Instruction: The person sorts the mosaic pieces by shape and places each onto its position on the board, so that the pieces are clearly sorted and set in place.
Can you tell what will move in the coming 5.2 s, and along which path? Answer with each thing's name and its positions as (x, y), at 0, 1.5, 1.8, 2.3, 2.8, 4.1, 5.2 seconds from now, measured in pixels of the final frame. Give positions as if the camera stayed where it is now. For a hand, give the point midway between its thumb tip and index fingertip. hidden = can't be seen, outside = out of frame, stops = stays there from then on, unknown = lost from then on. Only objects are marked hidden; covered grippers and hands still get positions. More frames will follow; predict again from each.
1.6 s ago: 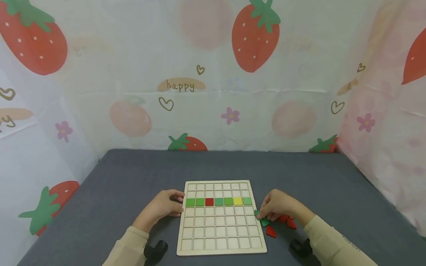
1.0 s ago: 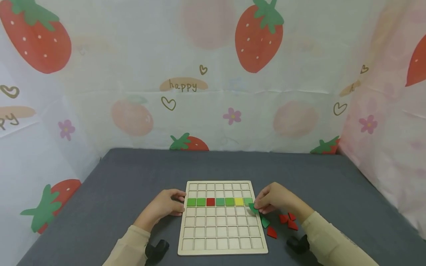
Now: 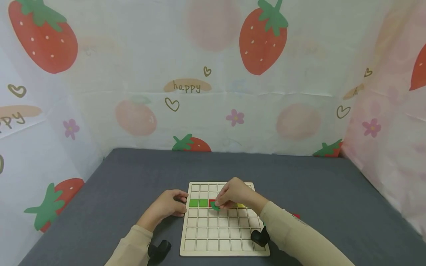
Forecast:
green quarter-circle mosaic piece: (215, 206) (194, 210) stops
right hand: (213, 199) (195, 203) (195, 204) (195, 204) (196, 205) (241, 198) (261, 211)

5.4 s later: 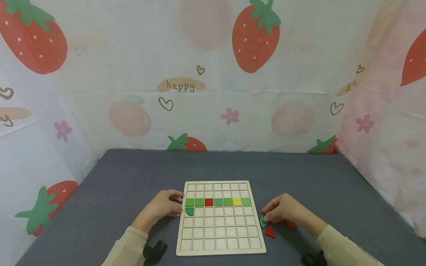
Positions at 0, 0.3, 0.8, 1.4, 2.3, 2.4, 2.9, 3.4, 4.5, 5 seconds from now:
green quarter-circle mosaic piece: (263, 222) (263, 223) (262, 222) (263, 222) (259, 214) (257, 213) (244, 208) (232, 206) (208, 207) (202, 208)
right hand: (257, 211) (257, 214) (257, 216) (258, 213) (252, 206) (250, 205) (239, 201) (230, 199) (207, 199) (201, 200)

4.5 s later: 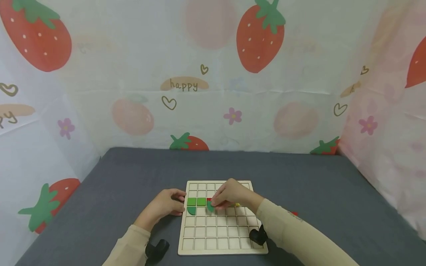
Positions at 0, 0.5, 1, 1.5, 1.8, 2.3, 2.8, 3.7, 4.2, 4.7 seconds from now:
green quarter-circle mosaic piece: (210, 207) (204, 207) (202, 210) stops
right hand: (209, 199) (203, 199) (201, 201) (201, 202) (202, 203) (203, 203) (205, 200) (237, 195) (253, 196) (264, 199)

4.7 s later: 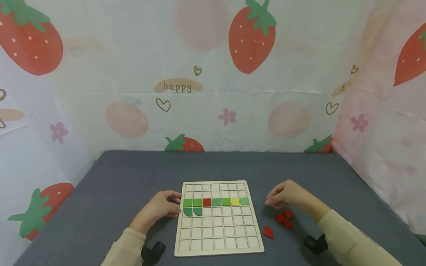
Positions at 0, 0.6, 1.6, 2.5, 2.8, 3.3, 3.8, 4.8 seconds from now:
red quarter-circle mosaic piece: (288, 214) (288, 214) (288, 215) (288, 211) (269, 204) (239, 203) (224, 205) (208, 210)
right hand: (260, 198) (271, 200) (279, 209) (280, 204) (263, 198) (236, 196) (222, 197) (207, 202)

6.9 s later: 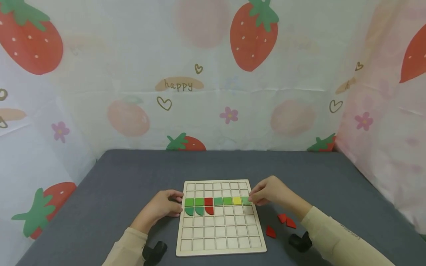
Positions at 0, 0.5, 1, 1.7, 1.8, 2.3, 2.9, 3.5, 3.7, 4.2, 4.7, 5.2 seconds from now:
red quarter-circle mosaic piece: (282, 218) (282, 218) (282, 218) (282, 220) (282, 220) (282, 221) (270, 215) (247, 211) (240, 210) (228, 210) (221, 210) (220, 210)
right hand: (244, 194) (257, 198) (266, 204) (273, 212) (273, 213) (275, 213) (264, 207) (242, 202) (237, 202) (226, 202) (220, 202) (218, 202)

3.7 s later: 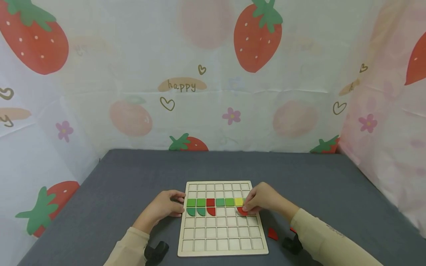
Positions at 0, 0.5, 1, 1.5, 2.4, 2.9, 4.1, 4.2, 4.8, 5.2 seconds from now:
red quarter-circle mosaic piece: (242, 211) (230, 211) (223, 211) stops
right hand: (239, 203) (228, 203) (222, 202) (220, 203) (225, 200) (247, 199) (263, 222) (263, 222) stops

